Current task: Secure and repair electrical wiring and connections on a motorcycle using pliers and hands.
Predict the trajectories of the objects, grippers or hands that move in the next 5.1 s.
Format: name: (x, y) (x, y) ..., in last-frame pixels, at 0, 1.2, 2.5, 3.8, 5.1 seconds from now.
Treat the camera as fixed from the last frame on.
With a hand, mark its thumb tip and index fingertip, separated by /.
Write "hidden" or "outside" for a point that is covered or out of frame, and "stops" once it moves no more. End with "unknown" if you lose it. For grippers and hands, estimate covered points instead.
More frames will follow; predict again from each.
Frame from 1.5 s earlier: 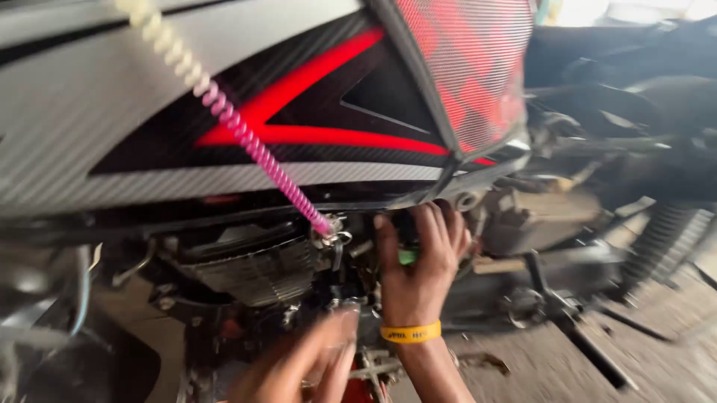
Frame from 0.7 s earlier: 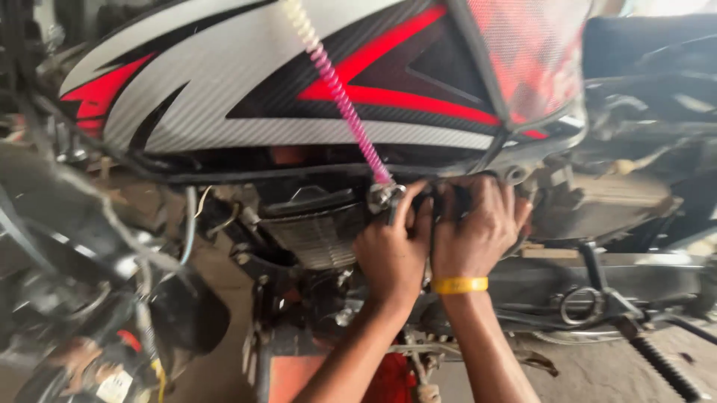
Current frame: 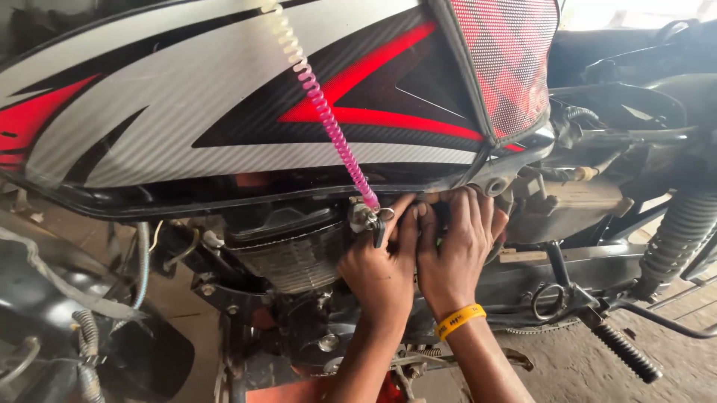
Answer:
left hand: (411, 211)/(407, 194) (409, 205)/(410, 188) (419, 188)/(409, 178) (435, 180)/(414, 183) (437, 221)/(423, 214)
right hand: (426, 206)/(439, 202) (423, 194)/(434, 190) (433, 193)/(447, 192) (432, 190)/(452, 184) (434, 229)/(445, 221)

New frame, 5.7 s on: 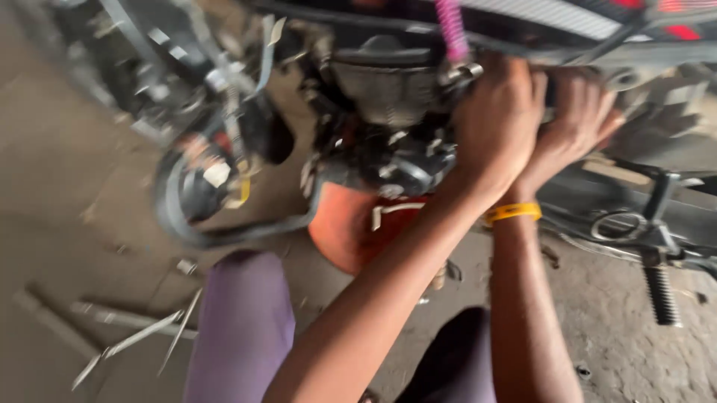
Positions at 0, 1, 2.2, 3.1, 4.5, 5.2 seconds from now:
left hand: (533, 70)/(518, 72) (554, 103)/(534, 112) (565, 78)/(544, 84) (567, 93)/(559, 61) (553, 91)/(533, 82) (550, 102)/(565, 70)
right hand: (547, 89)/(561, 78) (564, 126)/(583, 113) (584, 109)/(601, 89) (580, 91)/(600, 90) (570, 105)/(592, 95) (570, 98)/(601, 92)

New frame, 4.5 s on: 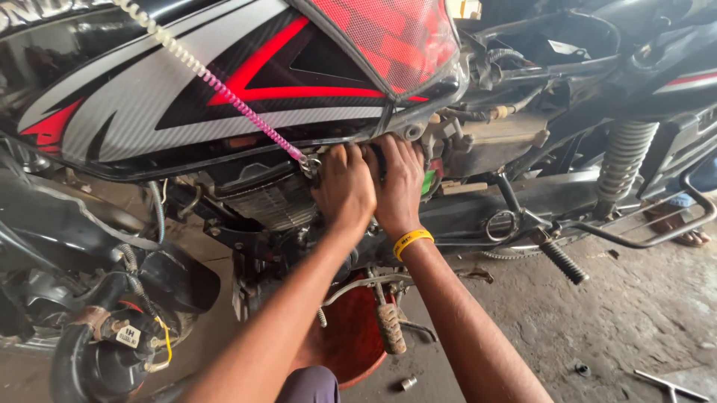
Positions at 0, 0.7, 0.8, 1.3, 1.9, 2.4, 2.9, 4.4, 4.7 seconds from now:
left hand: (357, 148)/(347, 146) (355, 158)/(352, 134) (357, 160)/(350, 133) (354, 162)/(349, 140) (359, 173)/(339, 147) (351, 162)/(345, 151) (358, 177)/(349, 155) (357, 171)/(337, 140) (360, 160)/(357, 154)
right hand: (368, 153)/(376, 142) (364, 150)/(378, 139) (369, 147)/(382, 139) (365, 170)/(368, 154) (367, 150)/(374, 133) (370, 140)/(382, 145) (370, 144)/(387, 151) (375, 137)/(379, 134) (376, 137)/(383, 136)

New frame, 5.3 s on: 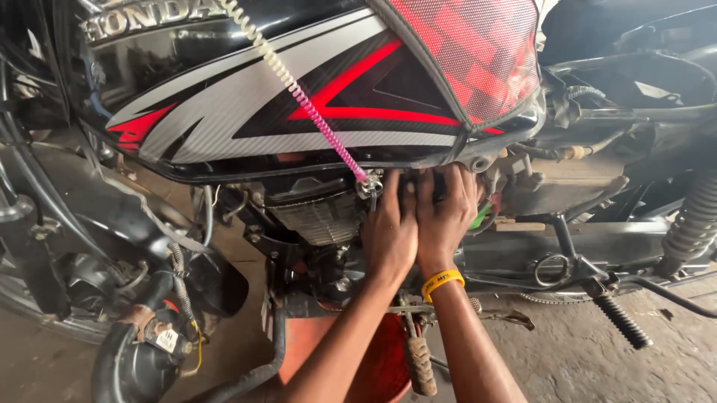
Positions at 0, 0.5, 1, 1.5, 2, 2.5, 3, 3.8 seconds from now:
black tank cover strap: (457, 147) (457, 147) (457, 147) (464, 152) (458, 159) (455, 156) (462, 163) (510, 159)
left hand: (410, 179)/(396, 152) (405, 173)/(402, 166) (398, 189)/(398, 179) (405, 227)/(399, 187) (401, 242)/(398, 195) (398, 236)/(397, 187) (410, 223)/(403, 176) (404, 236)/(398, 190)
right hand: (425, 173)/(436, 176) (425, 174)/(433, 175) (426, 174)/(433, 173) (432, 176)/(438, 176) (426, 181)/(432, 181) (425, 178)/(430, 180) (433, 179)/(436, 183) (554, 182)/(538, 185)

